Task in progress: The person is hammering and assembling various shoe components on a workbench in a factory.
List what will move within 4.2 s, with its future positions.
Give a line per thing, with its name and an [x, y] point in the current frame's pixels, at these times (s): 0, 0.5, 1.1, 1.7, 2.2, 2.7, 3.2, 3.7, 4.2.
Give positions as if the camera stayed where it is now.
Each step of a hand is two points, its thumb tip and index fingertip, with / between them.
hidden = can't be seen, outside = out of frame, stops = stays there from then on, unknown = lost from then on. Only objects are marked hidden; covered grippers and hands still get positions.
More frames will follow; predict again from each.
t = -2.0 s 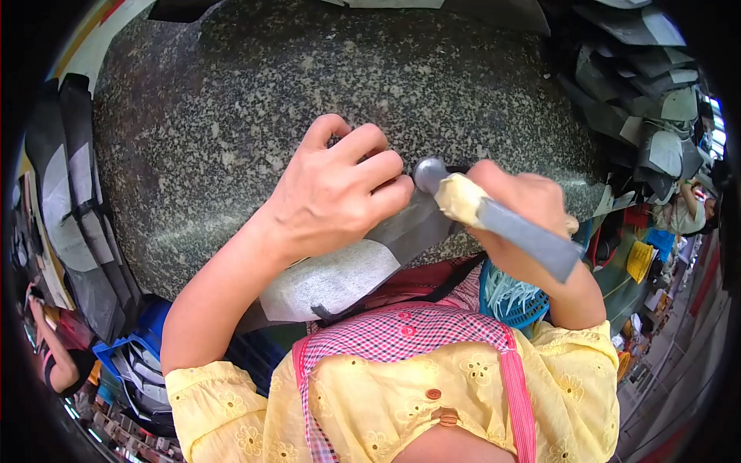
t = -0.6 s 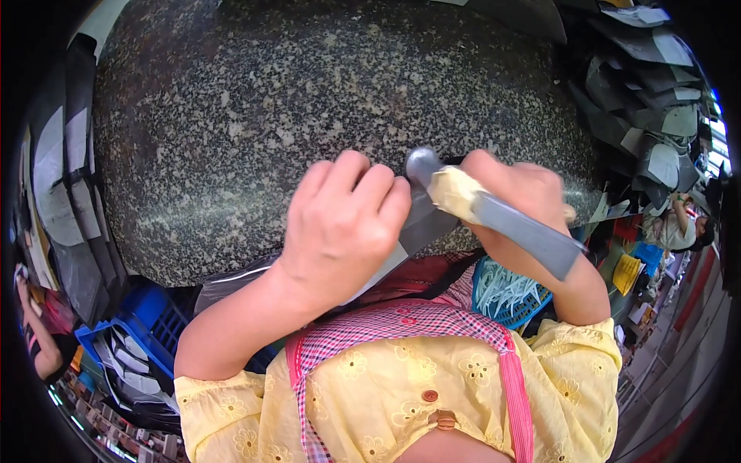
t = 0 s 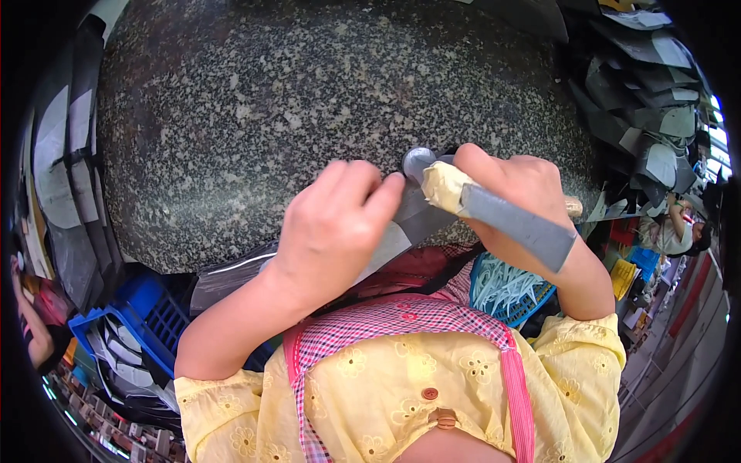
hammer with taped wooden handle: [452, 190] [489, 163] [480, 183] [470, 185] [439, 203] [485, 170] [473, 179] [481, 195] [420, 218]
black shoe upper with gray patch: [386, 245] [427, 220] [398, 229] [390, 230] [388, 236] [437, 211] [418, 216] [416, 218] [394, 244]
left hand: [378, 206]/[394, 185] [412, 175]/[433, 156] [389, 200]/[403, 175] [374, 214]/[387, 194] [363, 219]/[378, 197] [415, 185]/[427, 173] [379, 206]/[392, 184] [369, 216]/[380, 204] [355, 226]/[365, 215]
right hand: [458, 206]/[469, 181] [484, 179]/[503, 161] [479, 200]/[492, 177] [467, 193]/[483, 182] [439, 207]/[456, 195] [483, 187]/[501, 172] [468, 192]/[488, 174] [462, 201]/[481, 190] [424, 228]/[436, 206]

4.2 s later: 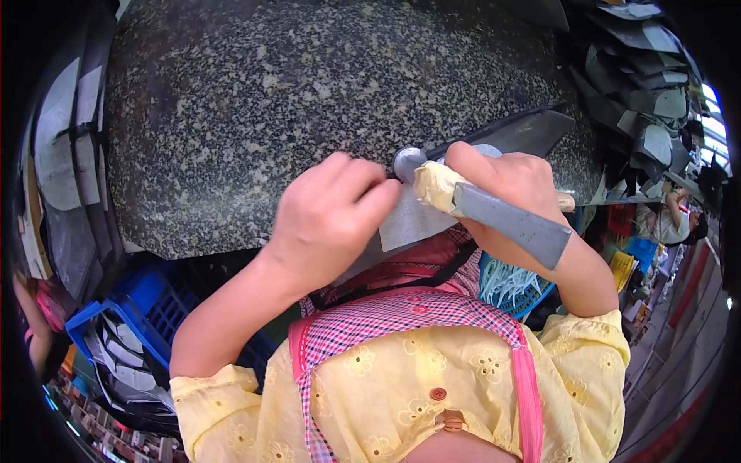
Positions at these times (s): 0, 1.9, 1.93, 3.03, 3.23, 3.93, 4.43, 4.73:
hammer with taped wooden handle: [442, 189] [461, 171] [461, 182] [425, 196] [442, 187] [407, 198] [601, 187] [530, 152]
black shoe upper with gray patch: [417, 218] [432, 202] [428, 206] [387, 216] [393, 210] [382, 228] outside [45, 175]
left hand: [375, 202]/[388, 188] [338, 191]/[350, 178] [339, 192]/[350, 179] [342, 204]/[340, 187] [343, 208]/[345, 188] [346, 211]/[330, 201] [181, 100]/[187, 21] [57, 199]/[41, 176]
right hand: [447, 200]/[459, 176] [463, 178]/[468, 157] [457, 185]/[460, 164] [413, 216]/[425, 191] [409, 200]/[431, 172] [397, 201]/[427, 169] [570, 185]/[570, 163] [499, 170]/[512, 153]

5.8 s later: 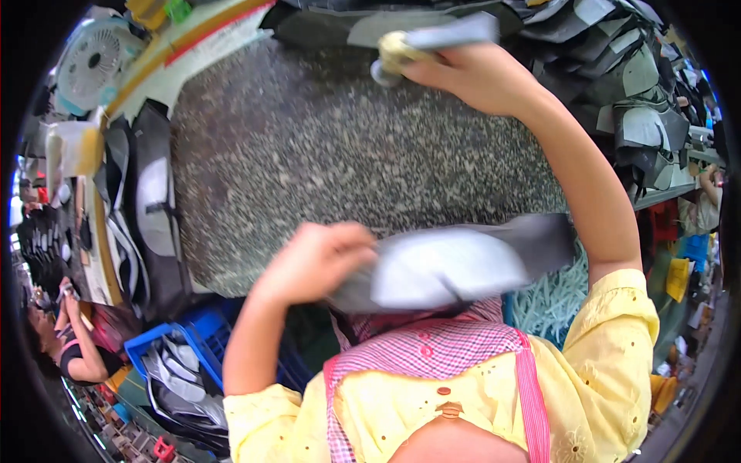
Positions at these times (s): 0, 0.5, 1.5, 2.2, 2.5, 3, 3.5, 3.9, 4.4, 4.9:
hammer with taped wooden handle: [399, 50] [493, 241] [490, 218] [499, 233] [488, 218] [502, 219] [498, 183] [488, 205] [485, 212] [474, 220]
black shoe upper with gray patch: [446, 269] [400, 268] [400, 262] [456, 241] [426, 264] [427, 264] [435, 246] [435, 241] [428, 249] [425, 252]
left hand: [373, 269]/[373, 262] [399, 222]/[411, 195] [428, 223]/[439, 209] [427, 244]/[443, 223] [422, 240]/[438, 219] [421, 243]/[431, 227] [443, 214]/[449, 198] [426, 226]/[441, 206] [417, 233]/[419, 218] [409, 243]/[416, 231]
right hand: [401, 73]/[396, 61] [500, 256]/[493, 235] [482, 236]/[496, 216] [479, 238]/[490, 222] [474, 234]/[487, 217] [475, 233]/[490, 218] [483, 200]/[503, 185] [484, 221]/[499, 202] [479, 227]/[494, 211] [466, 232]/[478, 216]

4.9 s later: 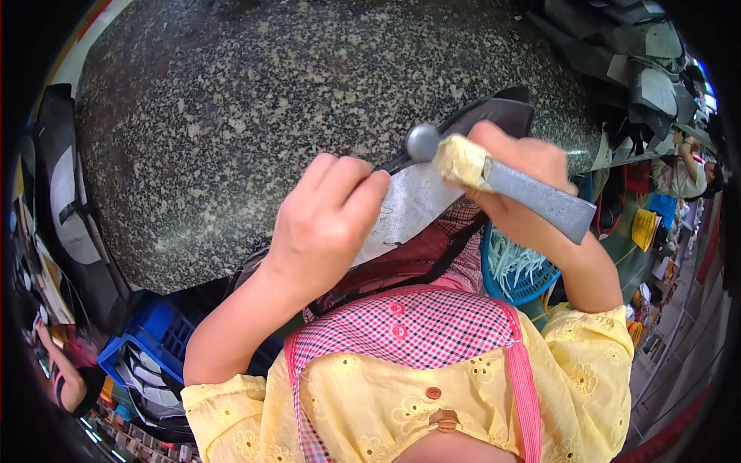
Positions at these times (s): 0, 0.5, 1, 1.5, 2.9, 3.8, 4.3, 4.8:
hammer with taped wooden handle: [465, 162] [508, 125] [526, 97] [446, 175] [392, 204] [360, 198] [344, 205] [358, 173]
black shoe upper with gray patch: [399, 212] [419, 193] [436, 175] [409, 200] [383, 209] [352, 221] [351, 228] [382, 206]
left hand: [372, 194]/[382, 177] [386, 171]/[402, 156] [386, 186]/[396, 162] [366, 193]/[378, 177] [331, 195]/[346, 183] [310, 205]/[309, 186] [315, 219]/[305, 197] [319, 219]/[314, 205]
right hand: [453, 178]/[472, 157] [497, 142]/[521, 128] [488, 134]/[511, 123] [454, 180]/[467, 152] [434, 201]/[445, 176] [415, 206]/[418, 183] [398, 214]/[398, 187] [385, 197]/[404, 176]

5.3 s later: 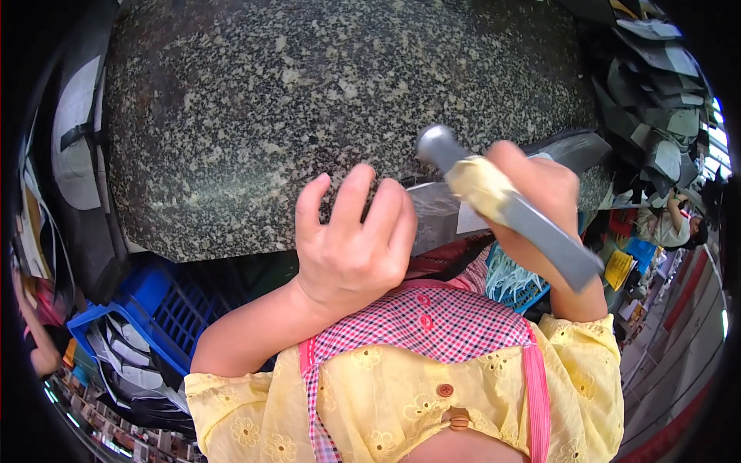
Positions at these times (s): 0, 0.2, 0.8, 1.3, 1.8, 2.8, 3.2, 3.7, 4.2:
hammer with taped wooden handle: [483, 189] [459, 210] [593, 162] [579, 110] [574, 105] stops
black shoe upper with gray patch: [457, 214] [435, 241] [553, 223] [47, 166] hidden hidden hidden hidden hidden
black shoe upper with gray patch: hidden hidden outside outside outside outside outside outside [466, 233]
stack of black shoe uppers: hidden hidden hidden outside outside outside outside outside [610, 49]
left hand: [394, 216]/[394, 201] [387, 218]/[392, 201] [463, 186]/[487, 151] [68, 190]/[55, 166] [268, 173]/[230, 144] [239, 197]/[216, 172] [231, 195]/[211, 166] [502, 20]/outside [447, 248]/[454, 211]
right hand: [469, 204]/[485, 189] [450, 215]/[471, 200] [552, 146]/[560, 129] [561, 104]/[570, 88] [562, 172]/[573, 156] [552, 188]/[565, 176] [554, 181]/[569, 167] [559, 182]/[567, 174] [557, 181]/[567, 174]

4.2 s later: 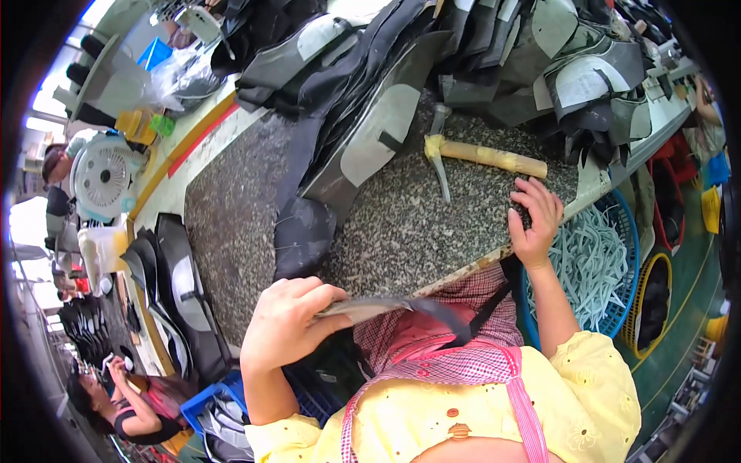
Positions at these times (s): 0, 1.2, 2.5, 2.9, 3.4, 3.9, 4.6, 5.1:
hammer with taped wooden handle: [452, 149] [452, 149] [444, 231] [442, 237] [441, 238] [437, 242] [447, 239] [449, 187]
black shoe upper with gray patch: [376, 308] [368, 304] [378, 312] [388, 312] [400, 300] [405, 301] [411, 297] [413, 271]
stack of black shoe uppers: [359, 130] [361, 166] stops
left hand: [346, 320]/[336, 300] [313, 288]/[308, 268] [402, 254]/[404, 238] [399, 260]/[403, 242] [395, 269]/[395, 249] [396, 271]/[398, 256] [393, 282]/[399, 265] [402, 241]/[404, 224]
right hand: [511, 210]/[514, 198] [431, 221]/[420, 192] [450, 254]/[423, 217] [446, 253]/[420, 218] [440, 258]/[415, 220] [436, 259]/[412, 224] [427, 249]/[403, 205] [444, 217]/[432, 195]

